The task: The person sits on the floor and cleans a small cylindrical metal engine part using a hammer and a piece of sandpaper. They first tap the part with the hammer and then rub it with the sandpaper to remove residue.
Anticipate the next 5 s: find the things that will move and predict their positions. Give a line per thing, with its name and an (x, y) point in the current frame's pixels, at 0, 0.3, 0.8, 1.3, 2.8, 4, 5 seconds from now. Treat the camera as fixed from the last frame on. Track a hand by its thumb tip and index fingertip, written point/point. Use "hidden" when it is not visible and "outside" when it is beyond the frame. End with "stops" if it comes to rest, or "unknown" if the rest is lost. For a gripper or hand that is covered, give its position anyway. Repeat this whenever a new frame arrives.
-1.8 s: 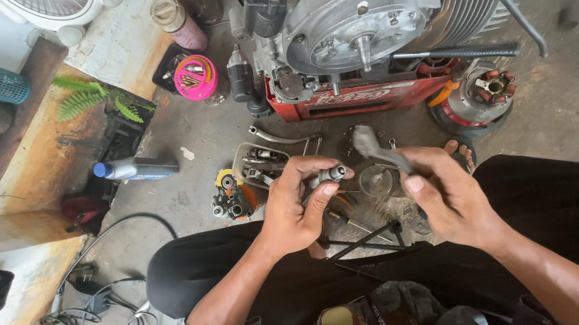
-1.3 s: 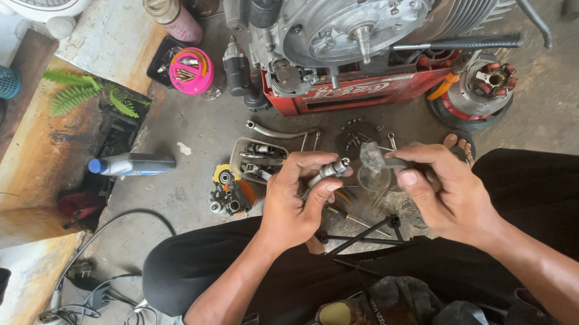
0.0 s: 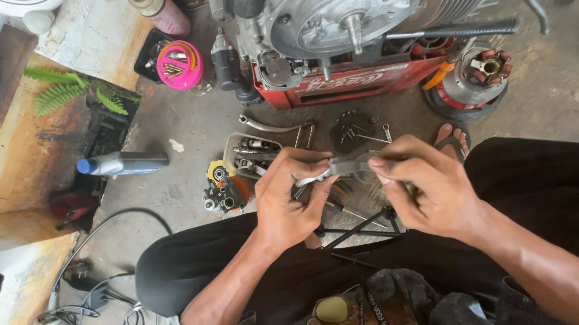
spark plug (small cylindrical metal part): (313, 176) (315, 174) (321, 167) (317, 160) (329, 158) stops
dark-handled hammer-like brush tool: (364, 165) (364, 164) (374, 152) (363, 154) (359, 154) (363, 167) (359, 163)
left hand: (335, 175)/(322, 174) (334, 174)/(321, 171) (336, 173)/(311, 167) (323, 170)/(301, 163) (325, 169)/(325, 160) (320, 173)/(322, 162) (315, 168)/(330, 158)
right hand: (382, 175)/(383, 175) (381, 172)/(382, 172) (393, 160)/(401, 168) (380, 160)/(372, 163) (378, 161)/(366, 160) (381, 169)/(367, 171) (376, 167)/(362, 163)

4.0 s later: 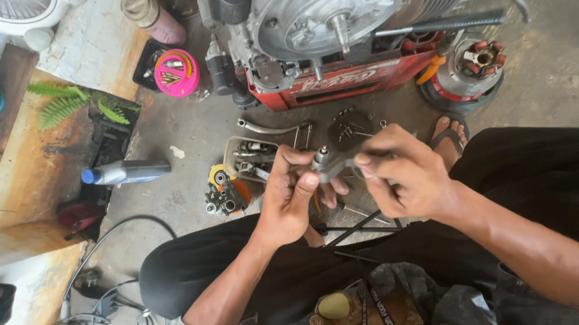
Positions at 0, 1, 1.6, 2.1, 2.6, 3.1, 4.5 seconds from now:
dark-handled hammer-like brush tool: (351, 162) (348, 159) (352, 153) (357, 137) (350, 153) (367, 132) (355, 135)
left hand: (310, 171)/(312, 160) (305, 167)/(320, 156) (316, 171)/(318, 153) (309, 164)/(319, 153) (317, 169)/(318, 155) (313, 168)/(322, 157) (301, 164)/(327, 160)
right hand: (369, 164)/(355, 166) (364, 162)/(350, 159) (369, 156)/(356, 151) (377, 144)/(368, 146) (366, 157)/(354, 152) (384, 137)/(374, 135) (370, 146)/(373, 152)

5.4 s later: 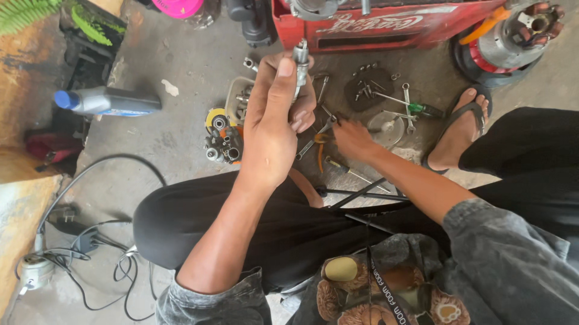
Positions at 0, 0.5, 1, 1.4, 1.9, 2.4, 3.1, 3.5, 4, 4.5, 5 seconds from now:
spark plug (small cylindrical metal part): (301, 65) (298, 60) (309, 61) (295, 64) (320, 84) (376, 106) (395, 102) (393, 104) (391, 107) stops
folded reddish sandpaper: hidden hidden hidden hidden (395, 85) (440, 67) (415, 80) (415, 81) (407, 82) (400, 86) (399, 87)
left hand: (289, 68)/(303, 80) (283, 65)/(296, 79) (292, 62)/(317, 63) (280, 68)/(300, 65) (304, 87)/(331, 75) (370, 117)/(381, 104) (390, 119)/(388, 112) (384, 119)/(387, 111) (375, 113)/(387, 111) (383, 115)/(387, 117) (381, 117)/(386, 117)
right hand: (335, 141)/(333, 124) (304, 100)/(307, 96) (314, 106)/(314, 92) (336, 101)/(341, 94) (421, 100)/(401, 81) (459, 94)/(479, 80) (424, 108)/(424, 92) (425, 107)/(426, 98) (425, 106)/(426, 87) (416, 108)/(421, 95) (416, 108)/(418, 96)

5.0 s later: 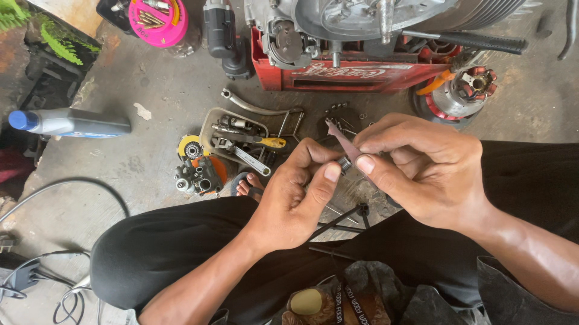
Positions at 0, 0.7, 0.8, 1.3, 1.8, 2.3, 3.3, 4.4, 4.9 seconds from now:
folded reddish sandpaper: (347, 145) (348, 143) (346, 144) (347, 144) (355, 136) (351, 141) (340, 149) (344, 146) (347, 141)
right hand: (362, 163)/(362, 154) (362, 161)/(361, 150) (361, 161)/(362, 155) (358, 161)/(361, 154) (365, 156)/(375, 147) (358, 162)/(368, 156) (357, 163)/(358, 154) (359, 160)/(363, 156) (361, 155)/(362, 148)

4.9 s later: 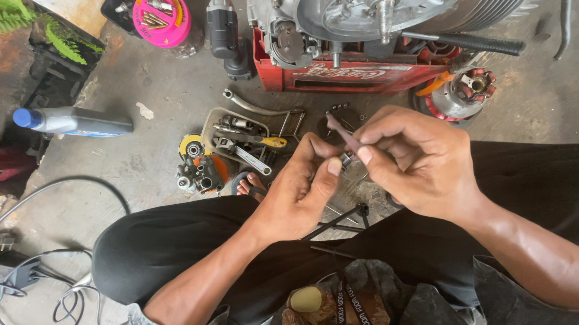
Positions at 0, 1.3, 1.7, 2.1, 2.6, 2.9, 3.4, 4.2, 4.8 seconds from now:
right hand: (362, 152)/(363, 145) (359, 159)/(361, 152) (362, 154)/(364, 149) (359, 155)/(361, 150) (357, 158)/(361, 153) stops

